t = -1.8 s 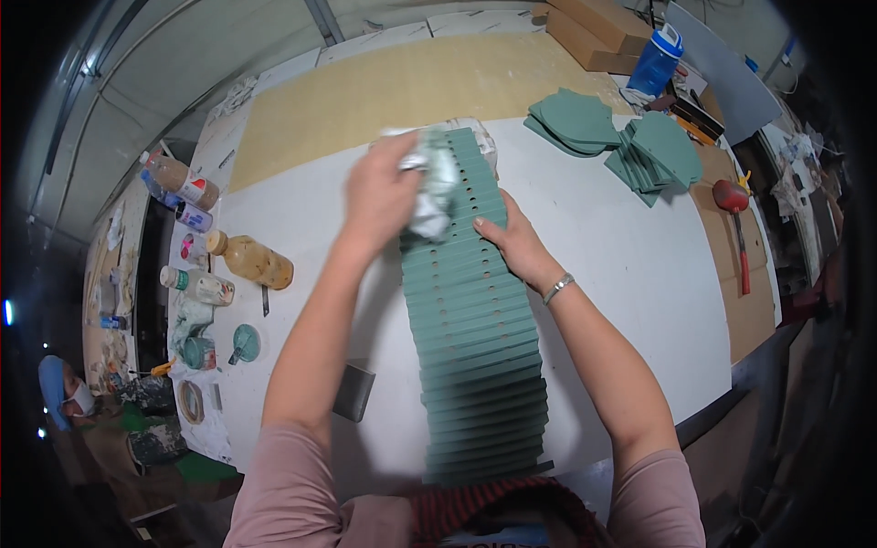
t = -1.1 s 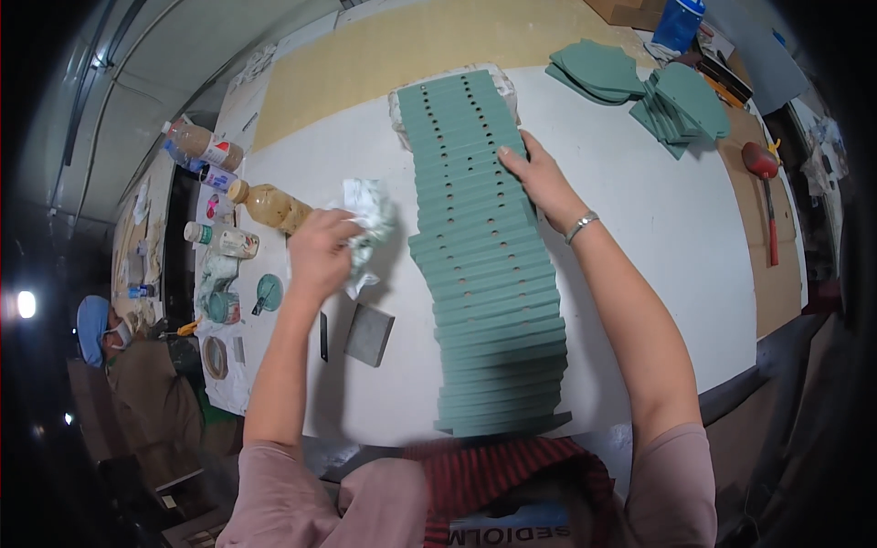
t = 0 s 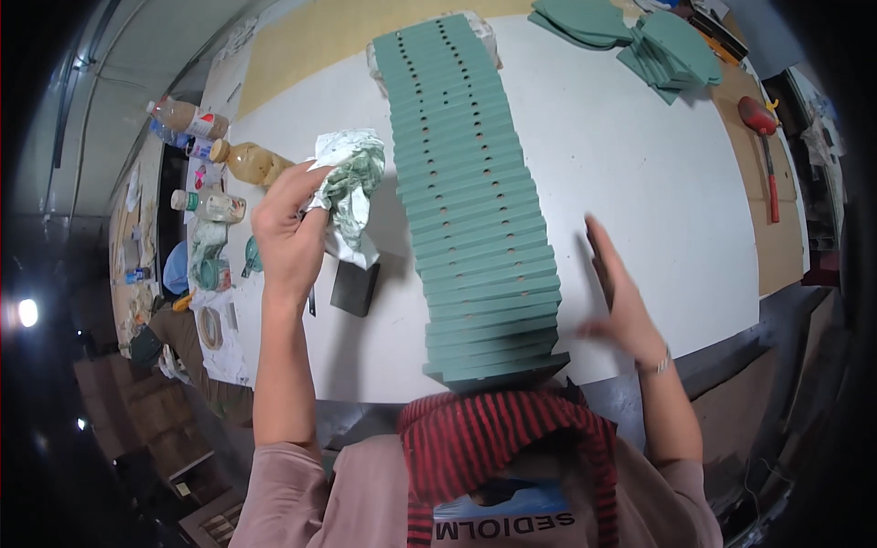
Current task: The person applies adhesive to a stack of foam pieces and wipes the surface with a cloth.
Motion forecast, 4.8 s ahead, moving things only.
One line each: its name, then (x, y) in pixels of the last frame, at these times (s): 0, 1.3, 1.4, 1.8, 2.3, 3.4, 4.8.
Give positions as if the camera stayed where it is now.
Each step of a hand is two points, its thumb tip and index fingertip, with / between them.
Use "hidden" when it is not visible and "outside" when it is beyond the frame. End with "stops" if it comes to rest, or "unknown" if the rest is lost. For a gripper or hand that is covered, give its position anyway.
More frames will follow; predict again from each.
white stained cloth: (348, 192) (442, 249) (485, 236) (496, 231) (439, 316) (457, 297) (410, 300)
stack of green foam pieces: (488, 295) (483, 298) (498, 304) (503, 308) (486, 293) (517, 290) (511, 282)
left hand: (332, 204)/(352, 170) (449, 298)/(481, 270) (478, 291)/(513, 265) (485, 284)/(518, 259) (421, 368)/(450, 353) (436, 334)/(475, 316) (390, 341)/(409, 326)
right hand: (564, 324)/(588, 219) (499, 366)/(544, 279) (499, 367)/(543, 279) (499, 367)/(544, 278) (501, 364)/(548, 277) (519, 362)/(557, 261) (521, 367)/(558, 264)

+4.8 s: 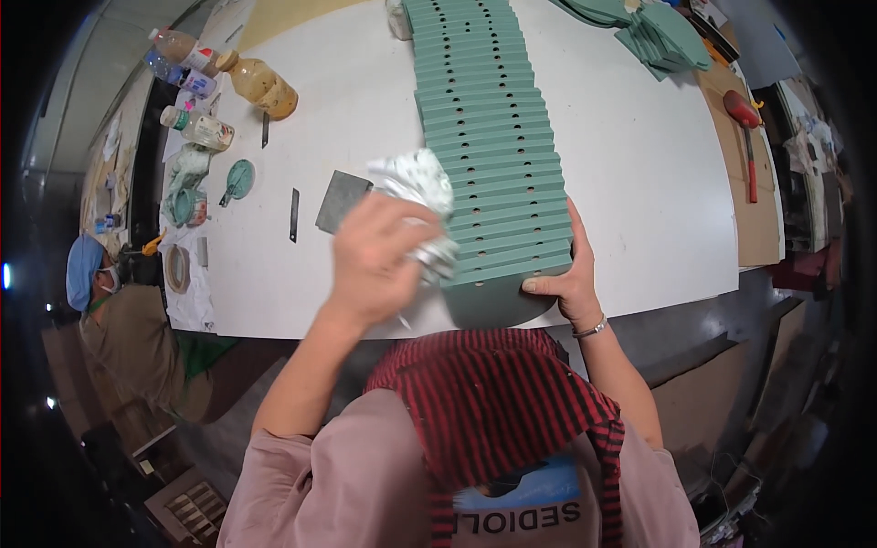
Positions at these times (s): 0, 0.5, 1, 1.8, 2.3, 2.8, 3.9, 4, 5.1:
white stained cloth: (415, 205) (379, 220) (392, 189) (393, 146) (380, 102) (340, 130) stops
left hand: (389, 248)/(412, 232) (369, 224)/(379, 206) (383, 225)/(353, 175) (394, 171)/(394, 143) (388, 120)/(396, 88) (406, 129)/(396, 107) (421, 140)/(425, 121) (421, 146)/(426, 125) (455, 198)/(440, 149)

